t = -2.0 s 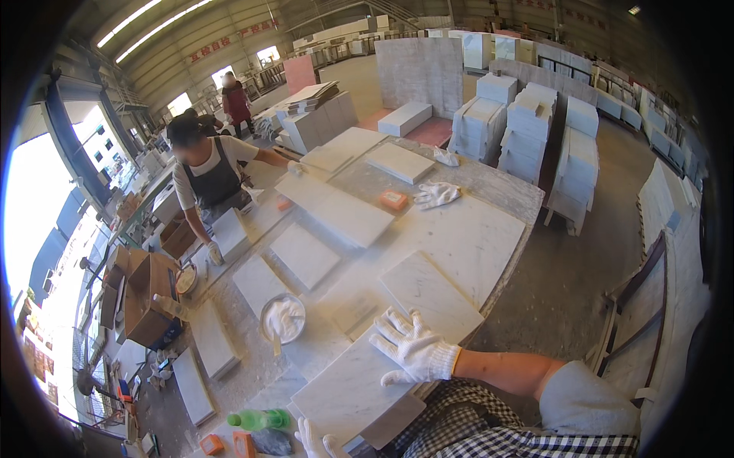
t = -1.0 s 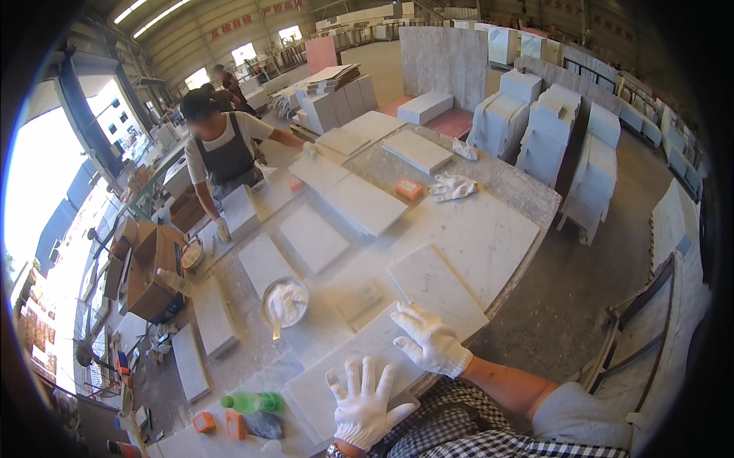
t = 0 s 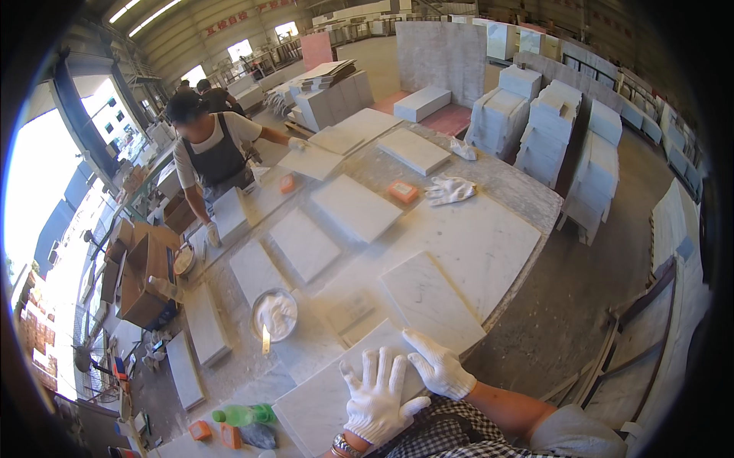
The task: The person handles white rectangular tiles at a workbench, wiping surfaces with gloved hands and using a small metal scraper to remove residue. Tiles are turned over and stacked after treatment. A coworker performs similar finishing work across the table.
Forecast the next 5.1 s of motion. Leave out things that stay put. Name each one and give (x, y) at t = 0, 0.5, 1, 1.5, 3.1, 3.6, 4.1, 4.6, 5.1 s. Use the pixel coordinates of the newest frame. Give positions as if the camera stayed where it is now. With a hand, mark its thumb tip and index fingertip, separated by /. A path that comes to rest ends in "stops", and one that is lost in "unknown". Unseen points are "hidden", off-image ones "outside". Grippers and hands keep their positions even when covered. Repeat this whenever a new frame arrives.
left hand: (429, 398)/(399, 359) (428, 325)/(399, 306) (435, 324)/(407, 331) (436, 322)/(408, 334) (431, 322)/(406, 335) (432, 327)/(407, 337) stops
right hand: (413, 357)/(407, 334) (417, 356)/(411, 338) (428, 357)/(421, 339) (431, 360)/(425, 341) (444, 312)/(432, 311) (410, 255)/(401, 264) (402, 246)/(415, 229) (377, 245)/(397, 210) (372, 246)/(386, 217)

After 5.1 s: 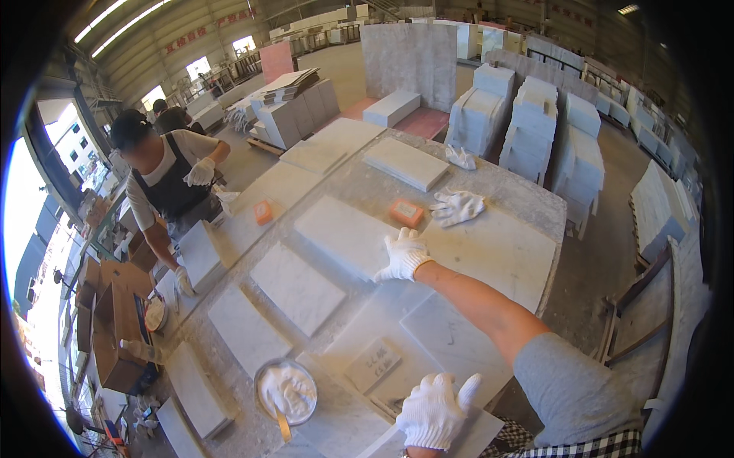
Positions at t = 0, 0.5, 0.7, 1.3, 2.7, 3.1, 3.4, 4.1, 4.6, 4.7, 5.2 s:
white rectangular marble tile: (390, 443) (383, 444) outside outside (378, 454) (376, 456) outside outside (378, 456) stops
left hand: (476, 379)/(449, 387) (461, 373)/(433, 366) (407, 369)/(402, 347) (396, 372)/(394, 344) (454, 370)/(439, 357) (455, 368)/(440, 355) stops
right hand: (378, 282)/(388, 244) (452, 381)/(453, 340) (442, 439)/(443, 394) (426, 405)/(417, 361) (385, 264)/(387, 266) (388, 261)/(388, 263) (385, 268)/(395, 259) (385, 251)/(394, 236) (376, 245)/(388, 229) (374, 242)/(385, 226) (368, 243)/(379, 223)

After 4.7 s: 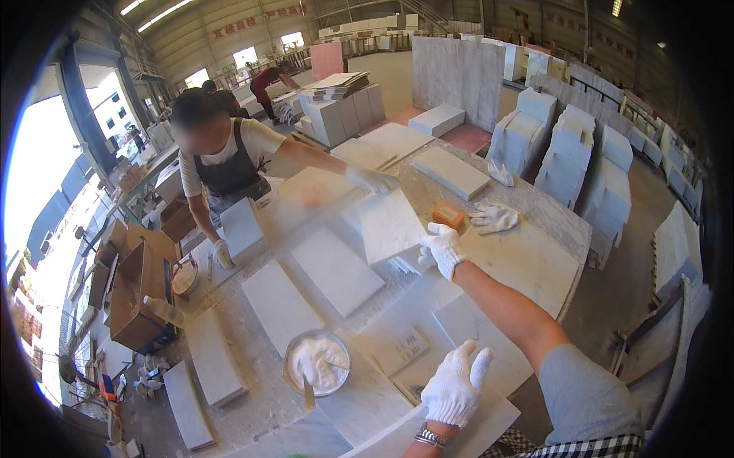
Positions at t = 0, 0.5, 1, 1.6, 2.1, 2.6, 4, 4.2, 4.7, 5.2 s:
white rectangular marble tile: (396, 435) (399, 436) (394, 437) (396, 439) (411, 437) (421, 433) (425, 428) (418, 441) (421, 449) (444, 447)
white rectangular marble tile: (477, 429) (477, 429) (477, 429) (477, 429) (477, 429) (477, 429) hidden hidden hidden (414, 422)
white rectangular marble tile: (389, 226) (385, 225) (363, 224) (321, 142) (321, 142) (321, 142) hidden hidden hidden hidden
left hand: (485, 354)/(470, 345) (485, 352)/(471, 344) (488, 353)/(472, 344) (487, 347)/(474, 342) (506, 366)/(486, 340) outside outside outside (386, 447)/(344, 431) (395, 442)/(369, 443)
right hand: (417, 238)/(428, 226) (411, 238)/(422, 222) (404, 234)/(413, 219) (442, 287)/(437, 273) (551, 345)/(546, 331) (522, 386)/(525, 355) outside (464, 408)/(464, 363) (495, 377)/(496, 360) (438, 389)/(434, 379)

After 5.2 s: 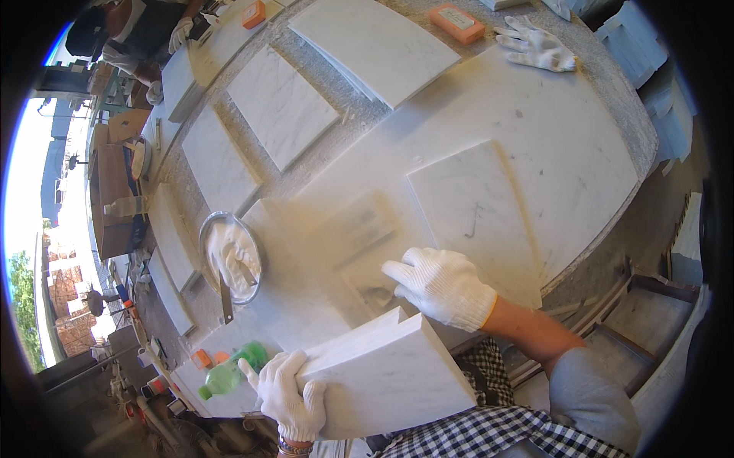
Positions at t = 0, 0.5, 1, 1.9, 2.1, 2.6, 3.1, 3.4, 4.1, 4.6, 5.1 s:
white rectangular marble tile: (384, 384) (374, 369) (351, 370) (351, 370) (351, 370) (351, 370) (357, 375) stops
white rectangular marble tile: (356, 341) (309, 375) (265, 403) stops
small metal scraper: hidden (440, 234) (491, 370) (383, 422) (392, 427) (399, 406) (311, 382) (326, 388) (333, 392) stops
left hand: (319, 376)/(300, 359) (340, 359)/(297, 328) (466, 433)/(459, 375) (372, 423)/(358, 425) (373, 429)/(363, 436) (325, 390)/(275, 374) (354, 395)/(295, 376) (357, 398)/(296, 376) stops
right hand: (403, 291)/(399, 275) (438, 230)/(435, 223) (508, 376)/(510, 360) (385, 426)/(378, 402) (397, 432)/(394, 408) (398, 407)/(380, 400) (336, 393)/(321, 384) (342, 395)/(328, 385) (341, 395)/(326, 386) (312, 387)/(294, 380) (347, 391)/(332, 386)

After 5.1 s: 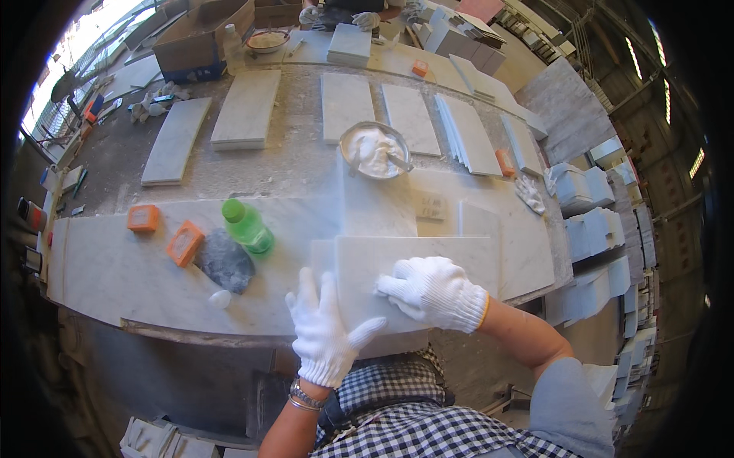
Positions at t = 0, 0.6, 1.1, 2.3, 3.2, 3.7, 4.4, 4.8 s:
white rectangular marble tile: (411, 283) (411, 284) (414, 283) (415, 282) (425, 281) stops
small metal scraper: (380, 292) (388, 294) hidden hidden (487, 239) (446, 298) (438, 292) (437, 299)
left hand: (382, 323)/(326, 276) (378, 324)/(324, 276) (376, 326)/(323, 276) (345, 332)/(308, 276) (296, 330)/(283, 304) (328, 324)/(301, 290) (350, 306)/(318, 268) (349, 307)/(316, 269)
right hand: (396, 297)/(385, 287) (393, 299)/(387, 288) (383, 301)/(377, 287) (427, 294)/(429, 289) (486, 249)/(488, 238) (458, 300)/(456, 288) (441, 294)/(439, 285) (439, 301)/(436, 288)

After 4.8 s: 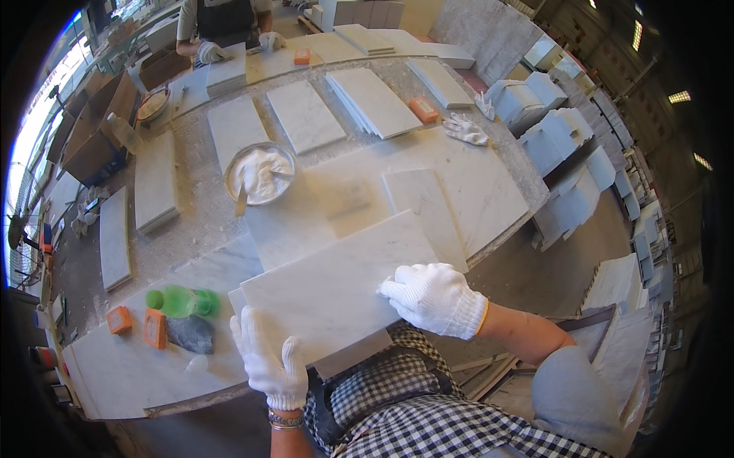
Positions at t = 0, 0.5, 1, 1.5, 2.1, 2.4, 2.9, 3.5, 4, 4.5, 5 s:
white rectangular marble tile: (338, 290) (337, 289) (342, 286) (335, 289) (343, 283) (340, 292) (338, 283) (341, 294) (361, 318) (450, 216) (413, 118)
white rectangular marble tile: (236, 300) (236, 300) (236, 300) (236, 300) (236, 300) (236, 300) (236, 300) (236, 300) (236, 300) (236, 300) (343, 288)
small metal scraper: (382, 293) (368, 260) (328, 311) hidden hidden hidden hidden hidden hidden hidden hidden
left hand: (291, 336)/(249, 313) (290, 336)/(247, 313) (291, 337)/(247, 312) (292, 335)/(250, 312) (289, 333)/(250, 310) (277, 337)/(246, 313) (270, 341)/(240, 322) (332, 351)/(341, 347) (369, 350)/(364, 339) (411, 356)/(399, 327) (303, 332)/(261, 305)
right hand: (384, 294)/(376, 282) (378, 285)/(374, 274) (350, 300)/(348, 295) (354, 279)/(354, 276) (309, 291)/(311, 286) (402, 229)/(400, 225) (396, 226)/(391, 215) (400, 236)/(401, 225) (460, 327)/(434, 313) (524, 263)/(493, 247) (447, 131)/(435, 132)

